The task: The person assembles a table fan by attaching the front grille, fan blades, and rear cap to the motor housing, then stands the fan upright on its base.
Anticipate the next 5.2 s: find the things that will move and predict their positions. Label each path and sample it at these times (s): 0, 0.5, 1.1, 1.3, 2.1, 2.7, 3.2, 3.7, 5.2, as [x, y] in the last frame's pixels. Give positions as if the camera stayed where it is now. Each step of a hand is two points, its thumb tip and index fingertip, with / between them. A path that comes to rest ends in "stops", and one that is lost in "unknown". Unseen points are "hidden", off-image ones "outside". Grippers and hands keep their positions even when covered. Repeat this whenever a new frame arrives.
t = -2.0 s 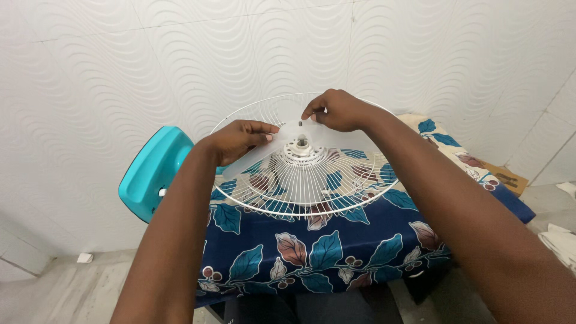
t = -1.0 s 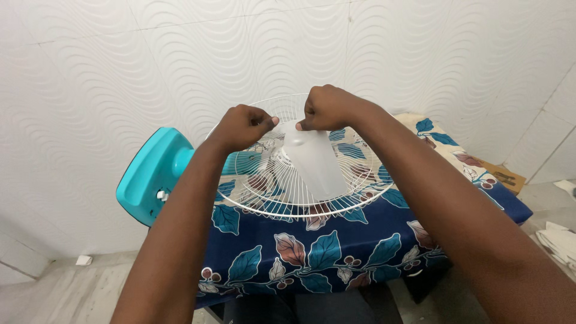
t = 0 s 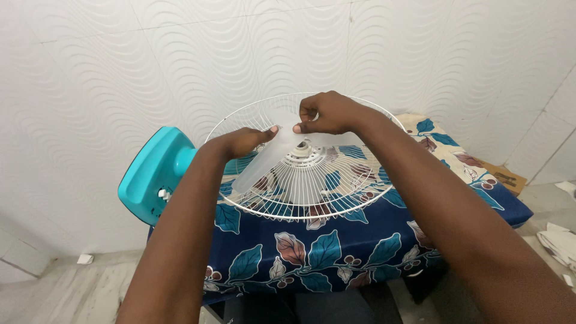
left hand: [277, 130]/[266, 143] [280, 132]/[264, 142] [279, 110]/[270, 116] [286, 121]/[277, 124] [284, 137]/[284, 119] [295, 123]/[284, 125] [296, 110]/[288, 101] [343, 113]/[337, 94] [384, 179]/[385, 176]
right hand: [295, 133]/[314, 127] [300, 126]/[318, 129] [300, 128]/[320, 127] [302, 123]/[319, 125] [302, 128]/[305, 126] [295, 134]/[306, 137] [302, 103]/[298, 98] [350, 95]/[354, 91] [412, 173]/[417, 162]

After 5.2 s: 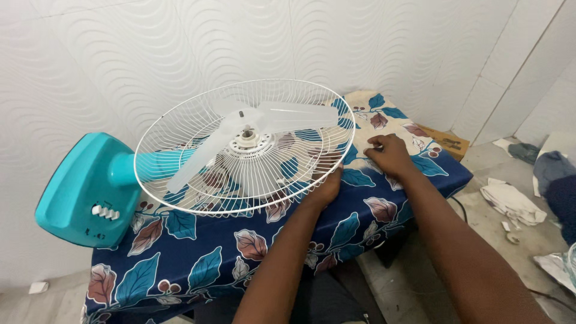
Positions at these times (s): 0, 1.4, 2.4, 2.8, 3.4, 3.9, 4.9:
black blade cap nut: [379, 147] [310, 89] [239, 115] [238, 112] [239, 114] [240, 118] [242, 121]
left hand: [339, 164]/[340, 160] [298, 88]/[293, 98] [233, 126]/[231, 103] [229, 118]/[228, 106] [227, 113]/[228, 114] [233, 121]/[230, 118] [237, 131]/[235, 118]
right hand: [365, 154]/[370, 143] [312, 91]/[311, 86] [232, 106]/[235, 108] [240, 101]/[237, 106] [238, 103]/[234, 105] [243, 116]/[235, 106] [248, 118]/[240, 112]

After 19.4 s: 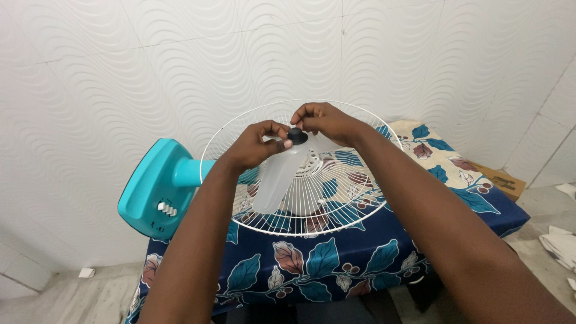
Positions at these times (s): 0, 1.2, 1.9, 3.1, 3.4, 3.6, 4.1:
left hand: [291, 146]/[288, 139] [292, 146]/[286, 134] [283, 139]/[286, 130] [283, 140]/[286, 128] [285, 137]/[287, 132] stops
right hand: [300, 128]/[294, 123] [295, 141]/[295, 127] [294, 138]/[292, 129] [287, 140]/[302, 132] [284, 140]/[306, 131] [284, 138]/[308, 135] [280, 140]/[305, 141]

